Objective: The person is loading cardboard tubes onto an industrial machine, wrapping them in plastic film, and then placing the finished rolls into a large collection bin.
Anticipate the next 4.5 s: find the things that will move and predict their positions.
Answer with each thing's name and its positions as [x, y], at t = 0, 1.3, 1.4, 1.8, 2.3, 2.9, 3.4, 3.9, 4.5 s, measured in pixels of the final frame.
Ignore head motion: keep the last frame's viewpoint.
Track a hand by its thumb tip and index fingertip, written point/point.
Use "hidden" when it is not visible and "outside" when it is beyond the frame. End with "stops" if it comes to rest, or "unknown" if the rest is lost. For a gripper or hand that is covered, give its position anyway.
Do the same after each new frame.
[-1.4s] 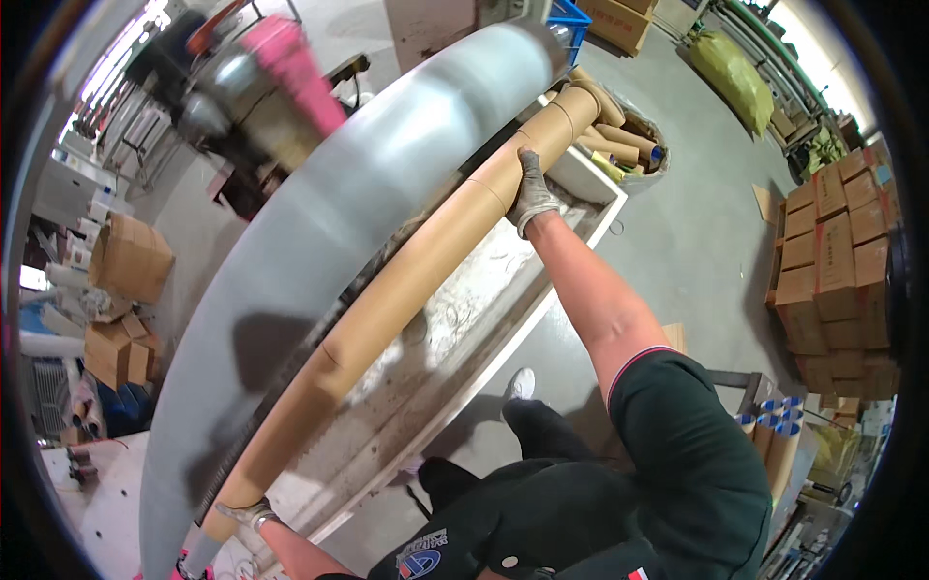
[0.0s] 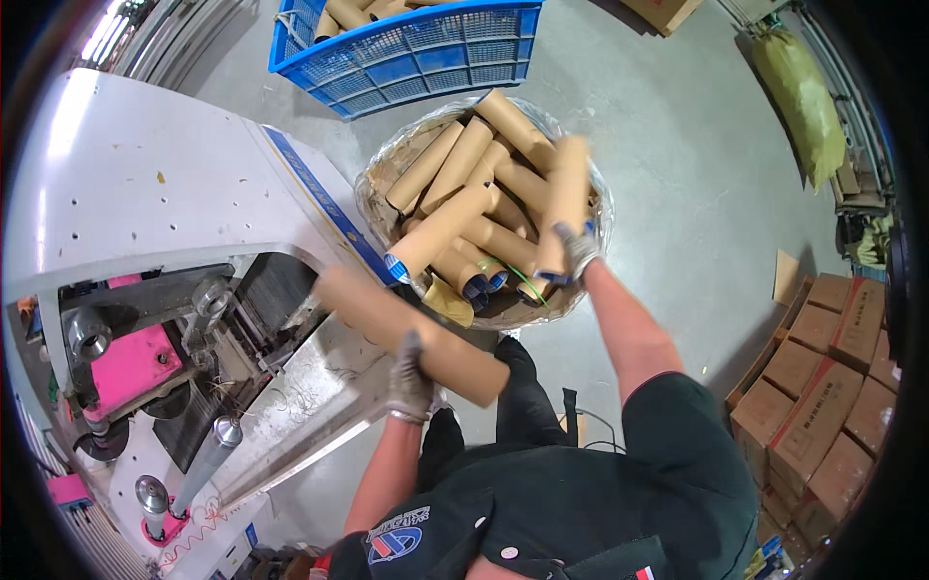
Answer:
long cardboard tube: hidden outside outside outside outside outside outside [310, 406] [280, 345]
short cut cardboard tube: [563, 207] hidden hidden hidden hidden [513, 253] stops
short cut cardboard tube: [411, 336] hidden hidden hidden hidden [470, 277] stops
left hand: [406, 337]/[407, 324] [492, 424]/[491, 417] [519, 464]/[519, 456] [521, 569]/[527, 558] [547, 476]/[569, 470] [532, 540]/[571, 484] [419, 471]/[373, 414] [292, 403]/[258, 369] [291, 415]/[265, 386]
right hand: [558, 222]/[569, 221] outside outside outside [524, 578]/[573, 573] [536, 546]/[607, 511] [855, 449]/[849, 303] [579, 180]/[535, 161] [297, 385]/[301, 374]

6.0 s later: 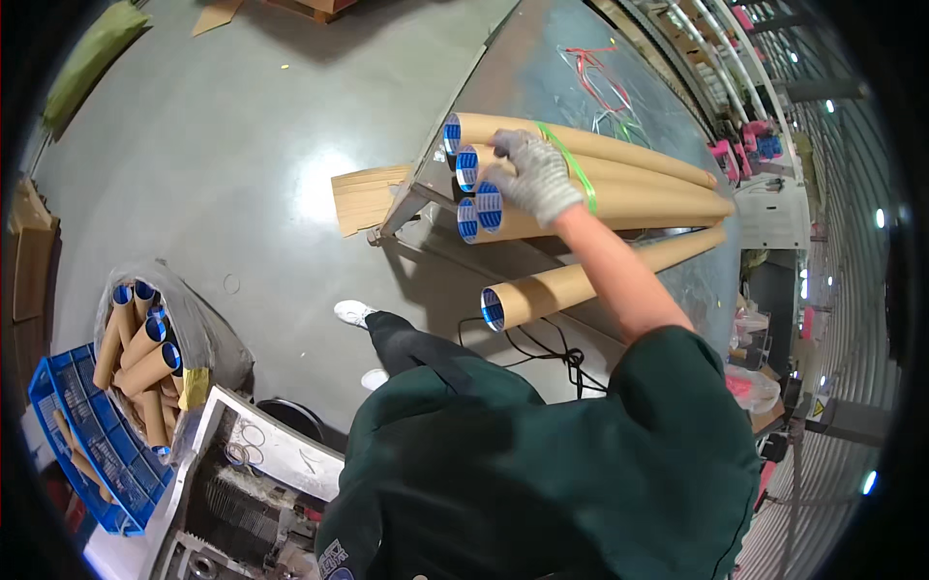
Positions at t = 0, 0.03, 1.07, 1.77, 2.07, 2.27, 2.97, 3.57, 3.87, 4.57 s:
long cardboard tube: hidden hidden [483, 568] [483, 568] [483, 568] [483, 568] [483, 568] [483, 568] [483, 568] [513, 571]
long wide cardboard tube: [610, 273] [610, 273] [372, 392] outside outside outside outside outside outside outside
left hand: [264, 540]/[250, 556] [264, 539]/[250, 556] [224, 451]/[205, 441] outside outside outside outside outside outside outside/[563, 575]
right hand: [485, 189]/[489, 158] [476, 198]/[485, 168] [499, 396]/[456, 342] [83, 462]/[73, 497] unknown

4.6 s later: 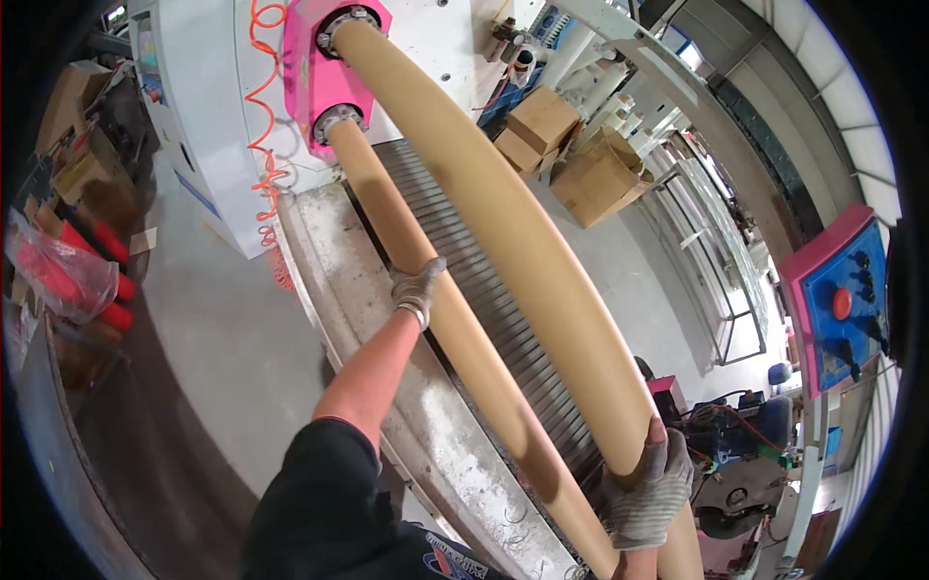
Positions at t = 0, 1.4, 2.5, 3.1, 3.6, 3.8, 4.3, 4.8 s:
long cardboard tube: [467, 345] [540, 455] stops
long wide cardboard tube: [534, 268] [625, 449] stops
left hand: [450, 266]/[415, 268] [881, 280]/[880, 252] [822, 242]/[827, 225] [815, 218]/[821, 202] [806, 253]/[825, 250] [810, 250]/[832, 233] [824, 249]/[832, 221] [829, 251]/[836, 216]
right hand: [618, 469]/[664, 416] outside outside outside/[513, 579] outside outside stops

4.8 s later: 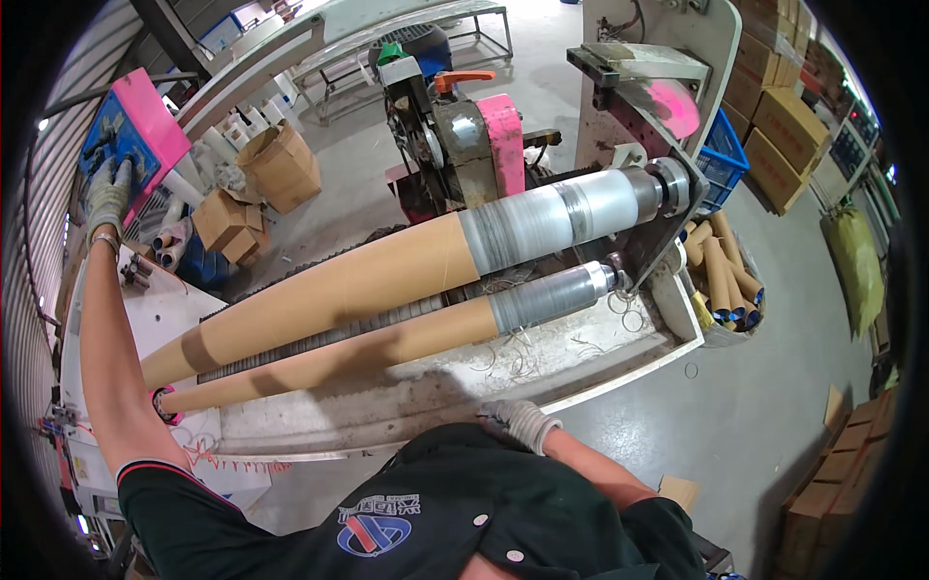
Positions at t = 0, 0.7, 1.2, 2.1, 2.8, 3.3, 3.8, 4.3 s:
plastic-lined bin of short tubes: [723, 280] [723, 280] [723, 280] [723, 280] [723, 280] [723, 280] [723, 280] [702, 280]
short cardboard tube: hidden hidden hidden [691, 250] [691, 250] [691, 250] [679, 258] [688, 275]
left hand: [124, 165]/[112, 157] [98, 131]/[100, 140] [112, 117]/[90, 138] [641, 423]/[658, 384] [746, 390]/[743, 382] [709, 283]/[703, 260] [668, 246]/[665, 244] [705, 289]/[689, 291]
right hand: [483, 424]/[483, 417] [497, 427]/[500, 421] [509, 445]/[509, 432] [581, 494]/[584, 481] [740, 440]/[737, 436] [787, 340]/[783, 341] [762, 308]/[764, 305] [751, 308]/[756, 311]

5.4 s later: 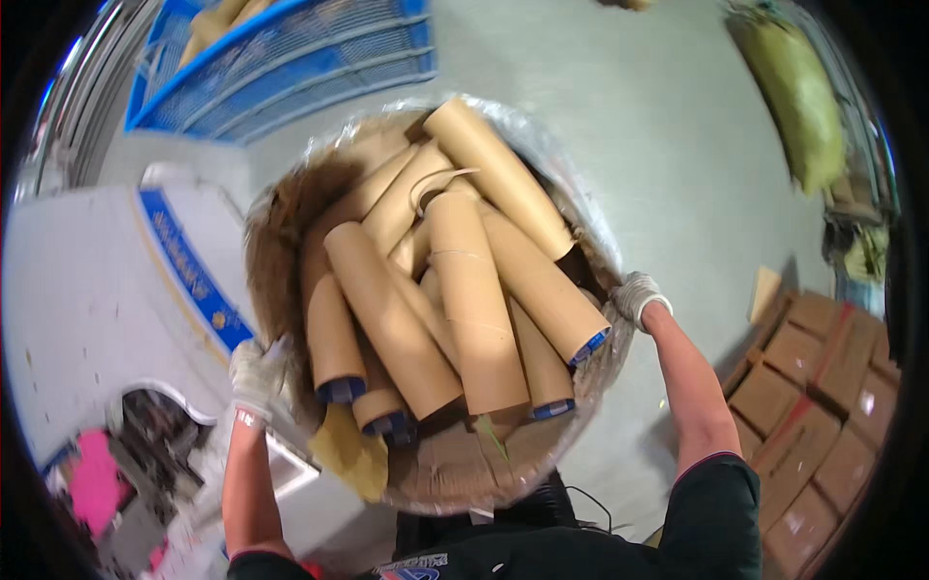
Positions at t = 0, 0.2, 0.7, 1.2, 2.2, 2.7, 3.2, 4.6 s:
plastic-lined bin of short tubes: [438, 304] [496, 290] [781, 168] [851, 183] [867, 206] [874, 211] [865, 217] [847, 245]
short cardboard tube with blue lining: [540, 283] [618, 312] [797, 305] [841, 259] [859, 244] stops
short cardboard tube: [392, 319] [452, 264] [850, 139] hidden hidden hidden [874, 188] [861, 212]
short cut cardboard tube: [476, 304] [577, 294] [873, 268] hidden hidden hidden [878, 197] [863, 211]
left hand: [284, 347]/[271, 354] [268, 328]/[261, 331] unknown
right hand: [608, 292]/[618, 295] [688, 342]/[691, 347] [796, 382]/[787, 390] [846, 346]/[841, 346] [861, 292]/[859, 296] [866, 288]/[863, 293] [861, 270]/[859, 276] [852, 261]/[851, 270]

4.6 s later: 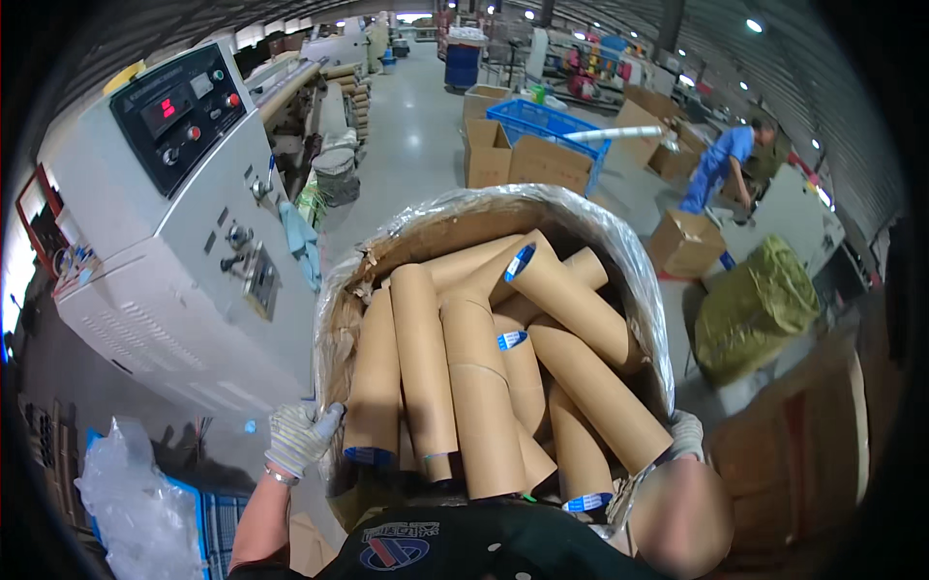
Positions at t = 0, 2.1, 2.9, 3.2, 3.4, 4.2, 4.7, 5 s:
plastic-lined bin of short tubes: [493, 362] [516, 375] [502, 406] [491, 410] [490, 393] [498, 399] stops
short cardboard tube with blue lining: [602, 394] [593, 339] [513, 347] [500, 360] [493, 336] [558, 318] [519, 85] [528, 136]
short cardboard tube: [422, 362] [475, 428] [471, 476] [468, 493] [464, 470] [474, 471] stops
short cut cardboard tube: [480, 394] [509, 406] [485, 438] [486, 457] [481, 436] [492, 429] stops
left hand: [336, 417]/[330, 421] [430, 515]/[415, 524] [490, 545]/[473, 562] [509, 571]/outside [501, 549]/[485, 560] [543, 524]/[536, 546] [622, 428]/[662, 417] [614, 433]/[650, 433]
right hand: [664, 423]/[668, 415] [614, 314]/[612, 310] [523, 287]/[519, 285] [521, 307]/[517, 306] [510, 285]/[507, 286] [596, 273]/[571, 251] [516, 78]/[489, 78] [536, 159]/[501, 169]

